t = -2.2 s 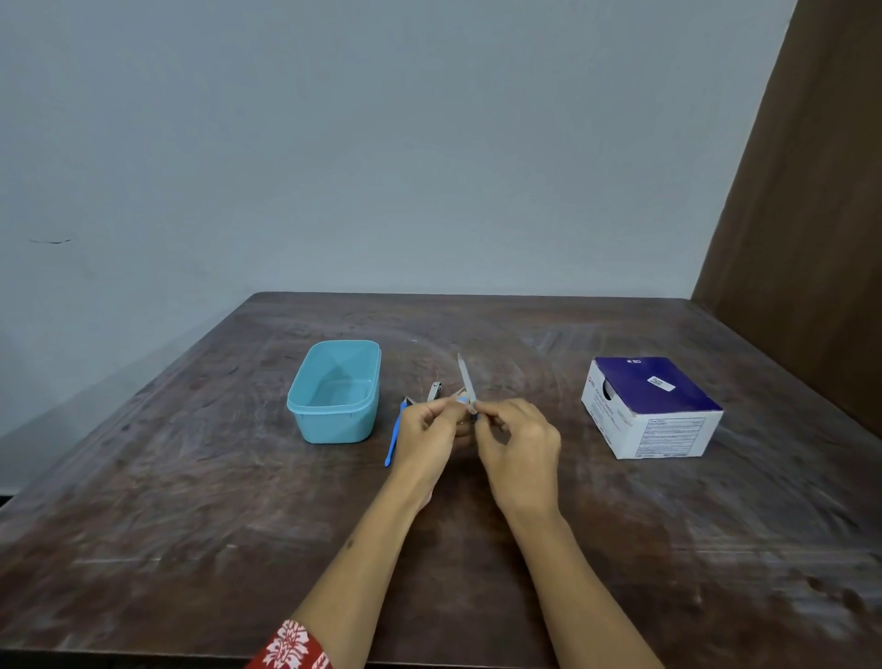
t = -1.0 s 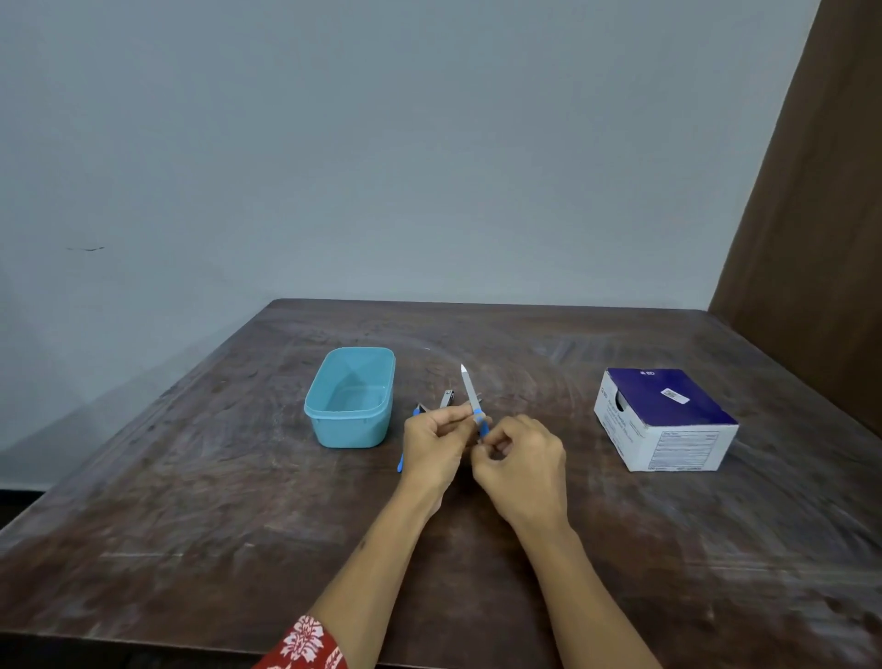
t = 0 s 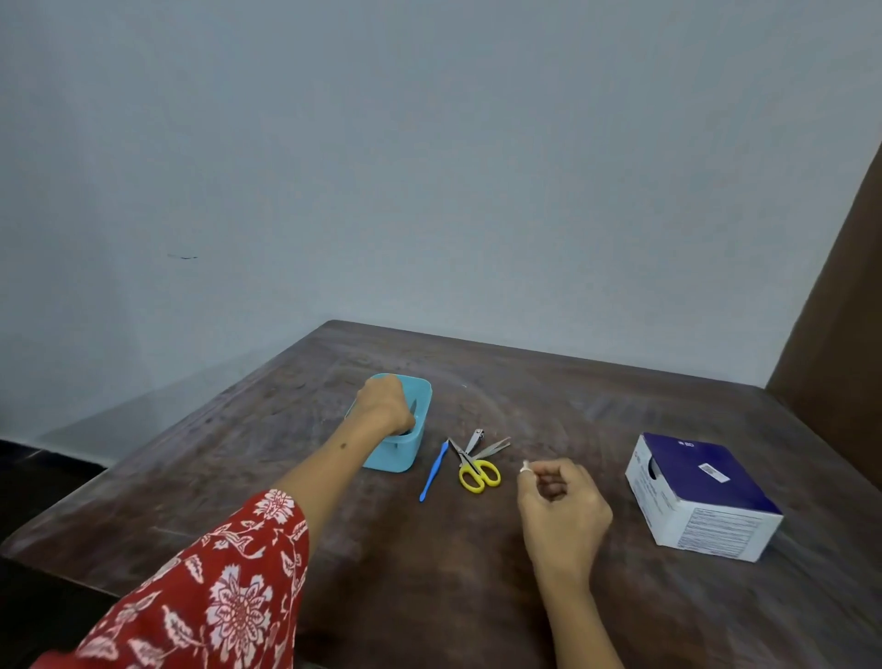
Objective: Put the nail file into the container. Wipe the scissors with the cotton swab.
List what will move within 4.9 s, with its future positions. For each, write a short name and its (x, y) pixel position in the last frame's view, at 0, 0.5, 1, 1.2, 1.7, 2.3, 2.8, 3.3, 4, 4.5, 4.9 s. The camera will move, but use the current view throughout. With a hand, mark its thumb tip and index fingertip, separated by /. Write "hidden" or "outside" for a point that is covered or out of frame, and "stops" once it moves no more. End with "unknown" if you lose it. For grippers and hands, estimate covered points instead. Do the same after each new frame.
small white cotton swab: (525, 466) (539, 462) (553, 465) (552, 465) (539, 441) (525, 416) (538, 429) (533, 427) (541, 451) (524, 421) (506, 420)
yellow-handled scissors: (470, 465) (470, 465) (474, 463) (472, 464) (520, 431) (493, 407) (485, 411) (488, 418) (489, 425) stops
blue cuticle pusher: (434, 469) (434, 469) (434, 469) (435, 459) (429, 446) stops
left hand: (403, 413)/(394, 413) (428, 390)/(434, 397) (466, 487)/(478, 480) (461, 488)/(473, 480) (501, 481)/(515, 481) (500, 436)/(501, 424) (493, 435)/(493, 427) (495, 439)/(498, 432) (499, 445)/(497, 438) (509, 452)/(510, 443) (506, 449)/(503, 441)
right hand: (526, 474)/(527, 472) (542, 470)/(540, 465) (556, 470)/(553, 460) (554, 471)/(551, 460) (527, 449)/(535, 448) (520, 423)/(518, 421) (530, 429)/(538, 417) (525, 429)/(527, 423) (545, 443)/(543, 432) (527, 427)/(542, 409) (519, 426)/(529, 393)

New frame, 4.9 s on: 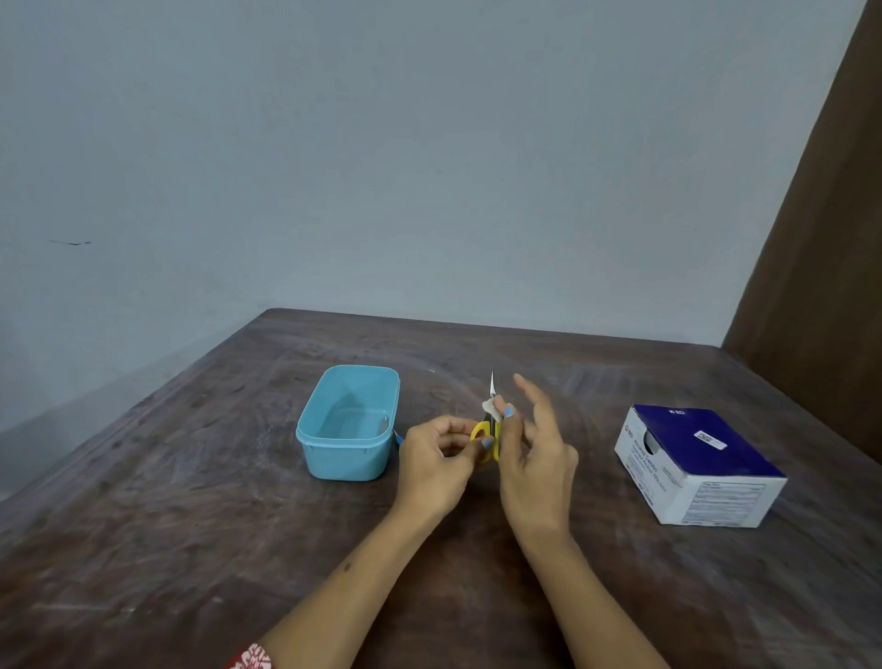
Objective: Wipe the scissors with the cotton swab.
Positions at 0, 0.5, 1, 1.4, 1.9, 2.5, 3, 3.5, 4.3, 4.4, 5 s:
small white cotton swab: (492, 407) (508, 400) (510, 402) (530, 400) (545, 401) (539, 402) (503, 411) (504, 410) (512, 404) (527, 395) (499, 415)
yellow-handled scissors: (489, 421) (505, 424) (505, 432) (518, 428) (532, 429) (527, 432) (504, 444) (501, 432) (506, 439) (511, 443) (495, 427)
blue cuticle pusher: (400, 440) (400, 440) (400, 440) (400, 440) (407, 442) (439, 434) hidden hidden hidden hidden hidden
silver nail clipper: (456, 431) (456, 431) (456, 431) (456, 430) (455, 429) (476, 425) hidden hidden (478, 425) (478, 425) hidden
metal tweezers: (476, 439) (476, 439) (476, 439) (476, 439) (476, 439) (489, 432) hidden hidden (490, 426) (490, 426) hidden
left hand: (492, 439)/(488, 430) (501, 446)/(503, 435) (506, 458)/(506, 446) (513, 450)/(509, 430) (526, 479)/(450, 424) (534, 479)/(479, 415) (496, 449)/(502, 427) (488, 448)/(493, 424) (488, 453)/(494, 430) (492, 453)/(498, 430) (483, 439)/(489, 420)
right hand: (507, 412)/(515, 374) (514, 404)/(511, 403) (513, 408)/(512, 404) (529, 404)/(527, 405) (543, 403)/(543, 407) (536, 406)/(535, 407) (503, 415)/(500, 415) (503, 413)/(504, 410) (515, 408)/(517, 400) (526, 402)/(531, 397) (498, 418)/(500, 411)

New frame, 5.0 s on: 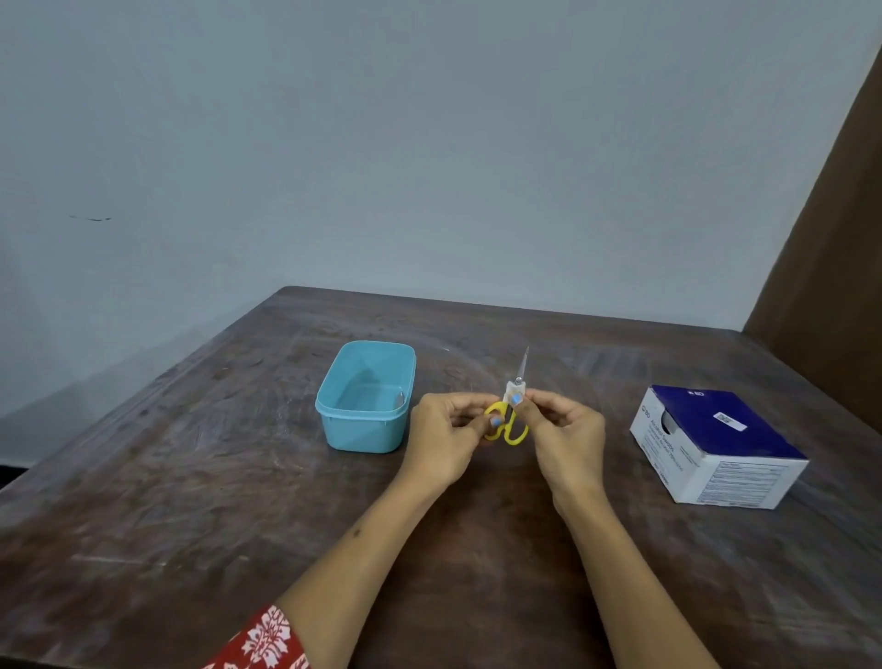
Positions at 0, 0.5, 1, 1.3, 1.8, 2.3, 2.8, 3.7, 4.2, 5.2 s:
small white cotton swab: (515, 392) (515, 387) (518, 393) (518, 392) (514, 387) (536, 396) (513, 384) (521, 403) (519, 441) (515, 430)
yellow-handled scissors: (511, 404) (512, 403) (515, 406) (507, 392) (502, 385) (504, 381) (500, 381) (508, 399) (506, 410) (513, 413)
left hand: (499, 416)/(505, 397) (499, 417)/(503, 398) (499, 417)/(500, 397) (491, 405)/(491, 387) (488, 400)/(491, 382) (490, 398)/(490, 378) (488, 395)/(490, 379) (496, 420)/(502, 402) (490, 431)/(494, 412) (496, 435)/(507, 419)
right hand: (514, 395)/(516, 388) (517, 393)/(521, 389) (514, 391)/(518, 376) (516, 387)/(518, 382) (508, 402)/(515, 376) (546, 397)/(541, 384) (521, 397)/(516, 378) (529, 413)/(520, 397) (528, 444)/(527, 437) (523, 440)/(515, 425)

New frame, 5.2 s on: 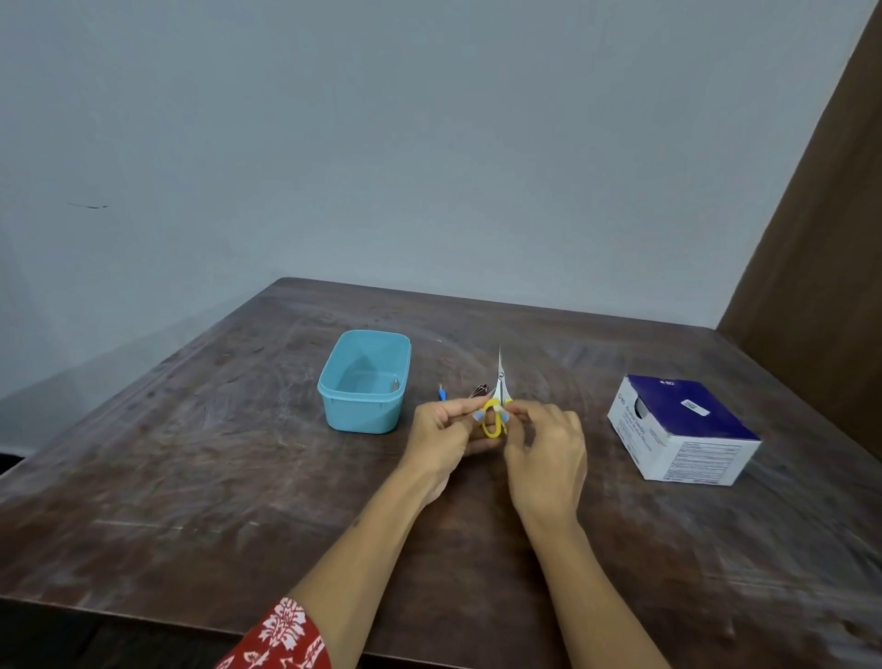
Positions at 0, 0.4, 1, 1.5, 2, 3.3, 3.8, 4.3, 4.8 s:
small white cotton swab: (502, 412) (497, 410) (484, 435) (486, 427) (503, 409) (493, 416) (526, 404) (504, 407) (508, 403)
left hand: (484, 417)/(495, 403) (488, 423)/(497, 408) (478, 420)/(497, 404) (483, 416)/(491, 401) (491, 423)/(498, 410) (490, 423)/(494, 406) (485, 418)/(486, 394) (495, 403)/(517, 409) (495, 408)/(520, 407)
right hand: (509, 422)/(502, 409) (503, 419)/(498, 408) (497, 442)/(486, 438) (493, 435)/(492, 431) (504, 416)/(503, 408) (500, 421)/(497, 417) (534, 412)/(526, 405) (512, 412)/(501, 402) (516, 412)/(512, 403)

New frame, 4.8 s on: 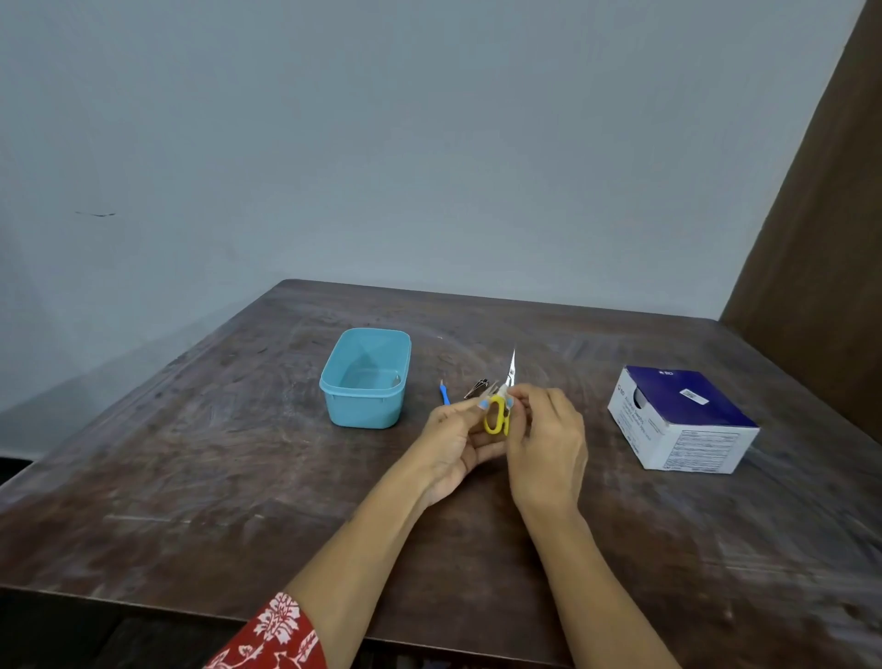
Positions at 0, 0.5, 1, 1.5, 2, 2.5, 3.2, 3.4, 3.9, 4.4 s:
small white cotton swab: (507, 396) (492, 410) (493, 408) (529, 384) (491, 405) (489, 409) (485, 415) (501, 403) stops
yellow-handled scissors: (504, 395) (497, 393) (497, 393) (521, 422) (497, 400) (487, 396) (489, 394) stops
left hand: (494, 400)/(518, 399) (487, 401)/(505, 391) (486, 403)/(506, 394) (516, 432)/(536, 425) (497, 415)/(507, 407) (476, 414)/(486, 398) (481, 418)/(500, 400) stops
right hand: (515, 404)/(511, 395) (497, 416)/(500, 410) (494, 411)/(501, 411) (541, 394)/(539, 389) (512, 420)/(507, 408) (500, 437)/(494, 434) (492, 422)/(494, 424) (514, 408)/(508, 408) (517, 413)/(513, 414) (513, 404)/(509, 407)

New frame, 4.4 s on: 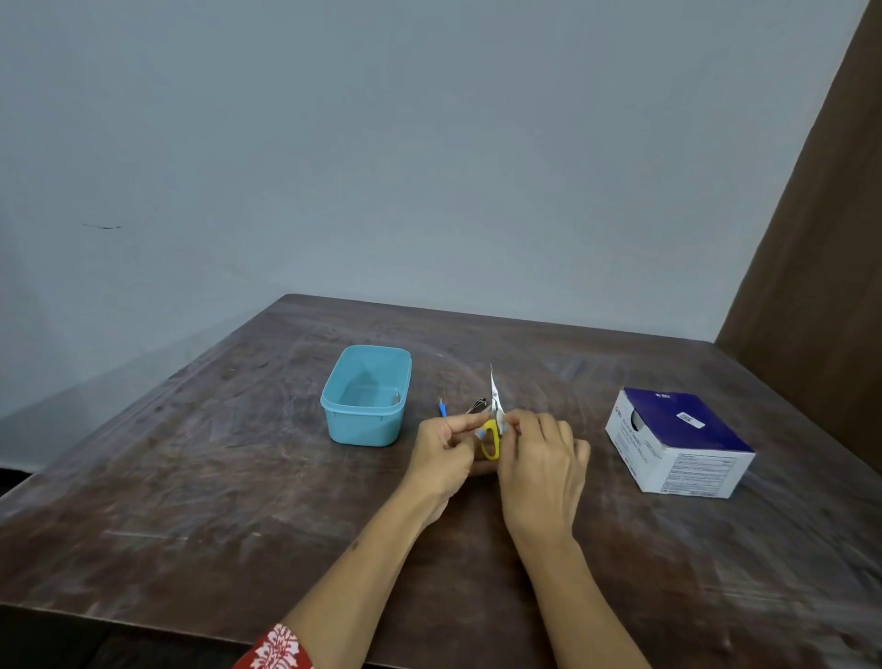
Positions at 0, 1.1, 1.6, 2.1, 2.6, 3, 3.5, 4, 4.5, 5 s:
small white cotton swab: (500, 421) (507, 418) (494, 426) (488, 431) (481, 437) (486, 446) (491, 428) (489, 438) (489, 431) (486, 437)
left hand: (482, 437)/(500, 420) (481, 433)/(495, 414) (485, 431)/(496, 416) (481, 433)/(498, 416) (476, 425)/(482, 410) (477, 424)/(486, 412) (485, 431)/(496, 419) (479, 429)/(484, 408) stops
right hand: (512, 425)/(508, 427) (517, 424)/(517, 423) (500, 431)/(496, 429) (494, 441)/(496, 439) (484, 450)/(489, 451) (492, 452)/(496, 449) (494, 431)/(497, 429) (490, 438)/(494, 432) (489, 434)/(492, 430) (490, 436)/(494, 437)

